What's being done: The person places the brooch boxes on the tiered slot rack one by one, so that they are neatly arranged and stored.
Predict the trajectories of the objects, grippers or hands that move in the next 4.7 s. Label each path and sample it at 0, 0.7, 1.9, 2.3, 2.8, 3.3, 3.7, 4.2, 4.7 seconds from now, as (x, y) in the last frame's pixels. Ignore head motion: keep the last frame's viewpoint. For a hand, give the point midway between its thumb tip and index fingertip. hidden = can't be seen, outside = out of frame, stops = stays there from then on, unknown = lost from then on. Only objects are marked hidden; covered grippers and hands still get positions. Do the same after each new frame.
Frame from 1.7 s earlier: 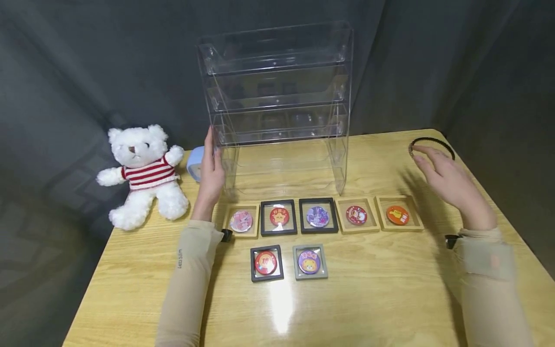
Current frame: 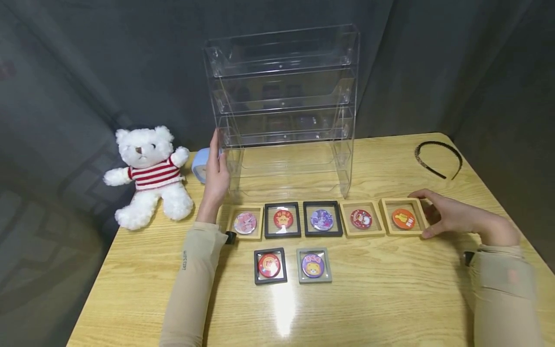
wood-colored box with orange brooch: (403, 217) (405, 211) (404, 195) (404, 187) (403, 175) (399, 161) (391, 148) (387, 133) (376, 119)
right hand: (419, 220) (423, 212) (430, 186) (434, 179) (435, 165) (429, 152) (422, 138) (419, 120) (407, 102)

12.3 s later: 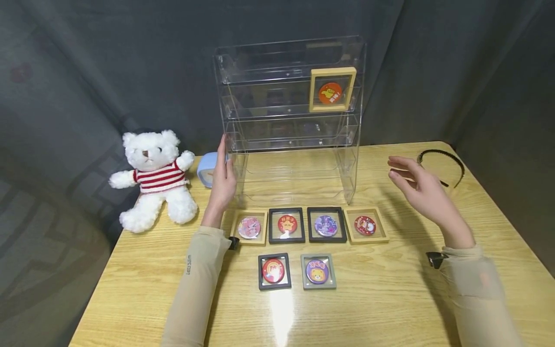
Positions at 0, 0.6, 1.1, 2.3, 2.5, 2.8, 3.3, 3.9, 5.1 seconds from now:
wood-colored box with dark red brooch: (365, 225) (365, 225) (365, 225) (366, 224) (367, 222) (367, 220) (368, 222) (370, 211) (371, 188)
right hand: (396, 166) (386, 189) (381, 217) (380, 226) (381, 225) (380, 221) (384, 210) (389, 203) (394, 178)

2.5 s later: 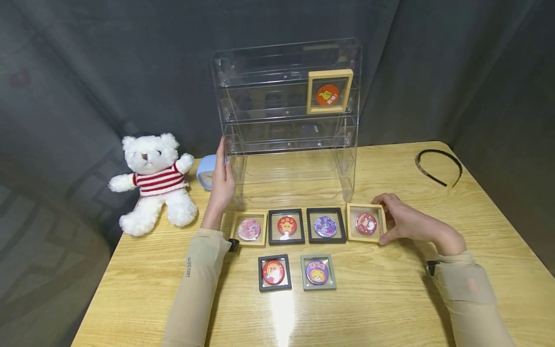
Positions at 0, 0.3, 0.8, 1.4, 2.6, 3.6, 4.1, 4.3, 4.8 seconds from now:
wood-colored box with dark red brooch: (366, 223) (366, 221) (367, 222) (368, 211) (369, 189) (358, 163) (350, 150) (348, 146) (340, 136)
right hand: (379, 225) (379, 221) (383, 210) (387, 203) (392, 178) (383, 151) (376, 136) (374, 132) (366, 121)

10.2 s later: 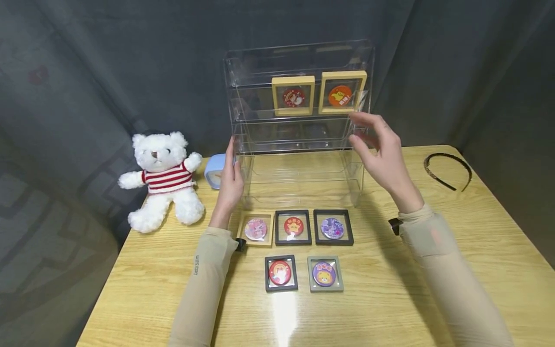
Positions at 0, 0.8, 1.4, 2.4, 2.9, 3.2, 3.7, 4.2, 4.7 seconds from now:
right hand: (356, 124) (372, 179) (358, 201) (348, 225) (348, 227) (348, 228) (348, 226) (349, 220) (352, 212)

